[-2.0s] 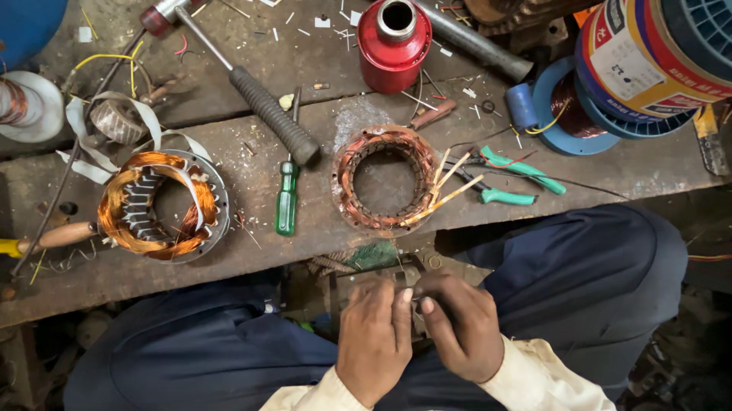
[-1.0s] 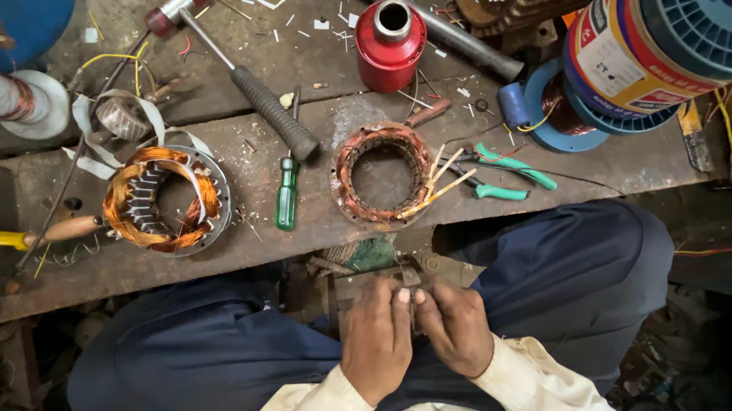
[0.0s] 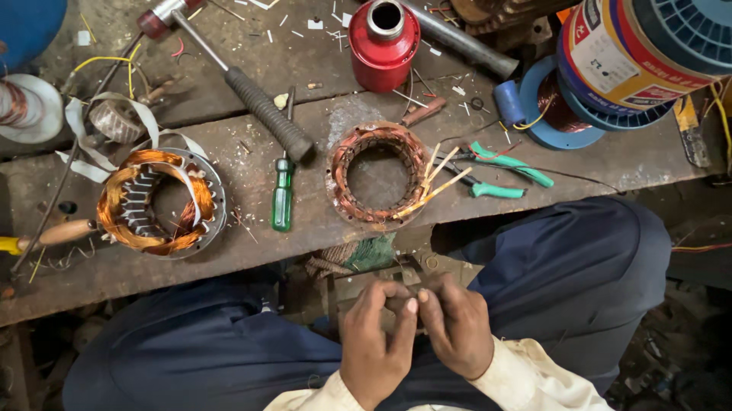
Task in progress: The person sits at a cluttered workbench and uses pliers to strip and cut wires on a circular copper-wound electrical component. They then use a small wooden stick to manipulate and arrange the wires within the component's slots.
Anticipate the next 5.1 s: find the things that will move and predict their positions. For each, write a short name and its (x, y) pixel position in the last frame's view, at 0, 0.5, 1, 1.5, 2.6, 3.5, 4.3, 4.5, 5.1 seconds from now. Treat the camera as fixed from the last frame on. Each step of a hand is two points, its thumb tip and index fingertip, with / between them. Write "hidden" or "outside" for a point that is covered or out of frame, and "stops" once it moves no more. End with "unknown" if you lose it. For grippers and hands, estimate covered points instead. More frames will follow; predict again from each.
green-handled cutting pliers: (489, 170) (489, 170) (489, 170) (489, 170) (507, 202) (466, 282) (464, 279) (470, 272) (499, 153)
left hand: (413, 302)/(402, 293) (413, 298)/(406, 309) (414, 302)/(415, 303) (395, 250)/(408, 241) (420, 367)/(389, 327) (418, 262)/(425, 245) (414, 262)/(422, 244) (413, 263)/(422, 248) (430, 342)/(436, 335)
right hand: (425, 292)/(425, 293) (434, 286)/(433, 302) (416, 284)/(405, 288) (434, 298)/(427, 308) (498, 216)/(520, 198) (474, 312)/(464, 269) (476, 304)/(467, 282) (479, 295)/(469, 283) (505, 191)/(513, 152)

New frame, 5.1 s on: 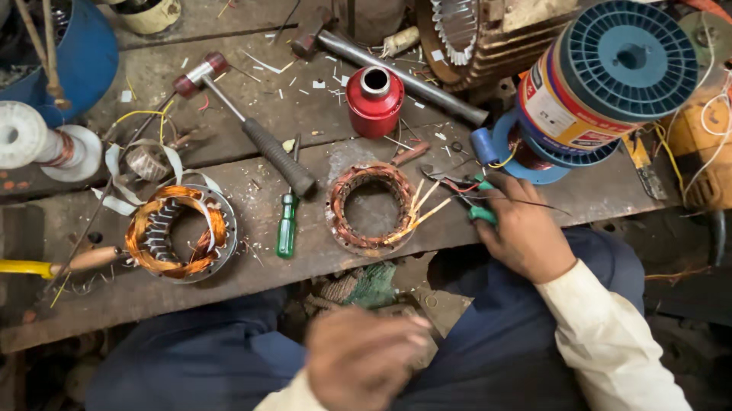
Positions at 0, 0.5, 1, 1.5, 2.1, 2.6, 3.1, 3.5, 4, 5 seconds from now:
cream wire sleeve with black lead: (421, 219) (416, 234) (416, 281) (475, 279) (591, 200) hidden hidden hidden hidden hidden
left hand: (409, 345)/(412, 336) (377, 248)/(377, 227) (377, 251)/(375, 232) (376, 259)/(384, 244) (392, 259)/(386, 239) (369, 263)/(370, 239) (376, 256)/(369, 229) (368, 257)/(364, 241) (364, 250)/(360, 238) (367, 256)/(355, 243)
right hand: (477, 224)/(480, 191) (429, 235)/(428, 229) (419, 295)/(426, 279) (515, 281)/(519, 278) (628, 211)/(612, 206) (544, 381)/(523, 352) (551, 238)/(547, 222) (384, 248)/(374, 228) (379, 252)/(377, 235) (381, 253)/(379, 239)

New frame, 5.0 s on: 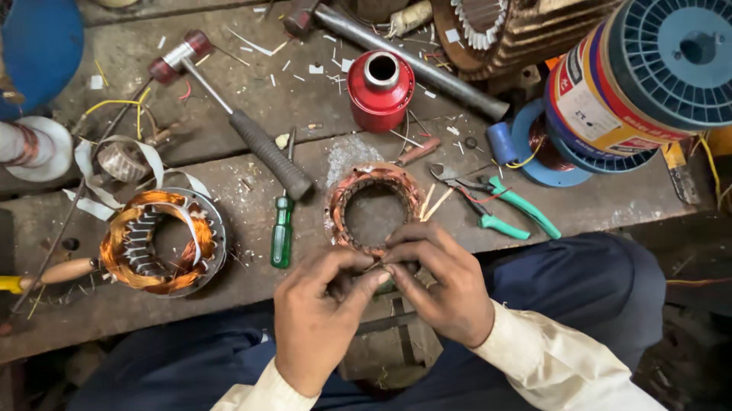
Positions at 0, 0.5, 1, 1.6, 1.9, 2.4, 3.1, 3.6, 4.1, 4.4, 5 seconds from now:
left hand: (380, 276)/(366, 262) (366, 268)/(371, 257) (370, 273)/(370, 264) (371, 281)/(358, 263) (357, 273)/(366, 266) (365, 283)/(356, 266) (352, 279)/(353, 262) (343, 279)/(363, 268) (346, 283)/(349, 275) (330, 281)/(346, 261) (346, 289)/(334, 248)

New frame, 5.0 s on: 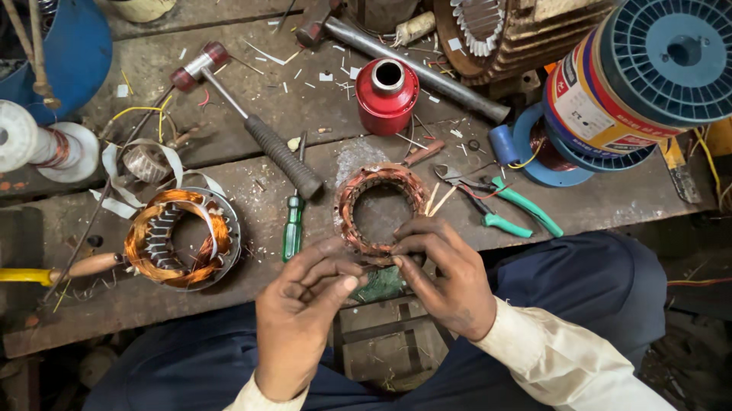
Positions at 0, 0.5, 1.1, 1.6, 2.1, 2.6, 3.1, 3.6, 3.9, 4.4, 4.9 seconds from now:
left hand: (350, 282)/(339, 244) (333, 278)/(358, 265) (363, 284)/(356, 271) (374, 289)/(358, 270) (364, 291)/(353, 271) (361, 282)/(361, 279) (337, 257)/(361, 270) (362, 276)/(356, 272) (353, 270)/(343, 245) (360, 282)/(350, 246) (365, 289)/(362, 279)
right hand: (400, 261)/(402, 248) (400, 260)/(401, 246) (385, 288)/(386, 258) (394, 287)/(392, 271) (389, 291)/(385, 272) (391, 294)/(386, 277) (391, 290)/(392, 279) (392, 291)/(394, 278) (392, 287)/(394, 276) (397, 280)/(398, 268) (390, 299)/(391, 282)

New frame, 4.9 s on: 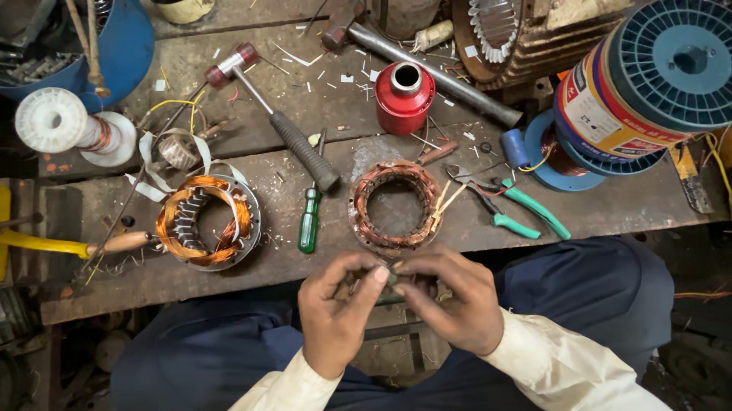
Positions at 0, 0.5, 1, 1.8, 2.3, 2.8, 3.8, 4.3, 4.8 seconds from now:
cream wire sleeve with red lead: (452, 199) (452, 199) (452, 199) (452, 199) (452, 199) (459, 213) (455, 213) (459, 246) (460, 250)
left hand: (380, 275)/(378, 266) (380, 276)/(377, 264) (392, 281)/(380, 267) (337, 250)/(342, 233) (363, 250)/(347, 222) (368, 254)/(353, 222) (413, 259)/(401, 230) (395, 262)/(397, 234) (395, 261)/(396, 235)
right hand: (404, 287)/(406, 269) (409, 276)/(409, 267) (409, 278)/(411, 269) (411, 320)/(409, 315) (477, 217)/(468, 190) (479, 223)/(483, 215) (445, 229)/(462, 201) (440, 250)/(448, 236) (443, 253)/(454, 247)

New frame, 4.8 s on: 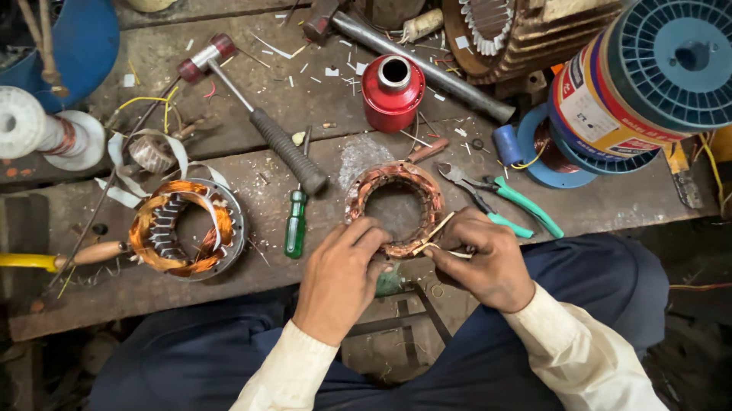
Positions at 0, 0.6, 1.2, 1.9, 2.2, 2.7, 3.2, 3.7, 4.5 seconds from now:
cream wire sleeve: (440, 225) (440, 225) (440, 225) (440, 225) (450, 252) (475, 249) (503, 235) (514, 214) (546, 221)
cream wire sleeve with red lead: (451, 252) (447, 266) (460, 267) (447, 267) stops
left hand: (384, 267)/(385, 241) (385, 267)/(384, 240) (384, 267)/(382, 241) (402, 275)/(384, 232) (399, 265)/(384, 232) (397, 266)/(383, 223) (436, 291)/(422, 240) (450, 230)/(453, 214) (449, 226)/(448, 218)
right hand: (433, 257)/(445, 251) (433, 273)/(447, 268) (456, 276)/(471, 272) (464, 244)/(466, 211) (450, 248)/(456, 231) (470, 253)/(477, 243) (499, 244)/(502, 239) (514, 222)/(504, 228) (544, 237)/(536, 242)

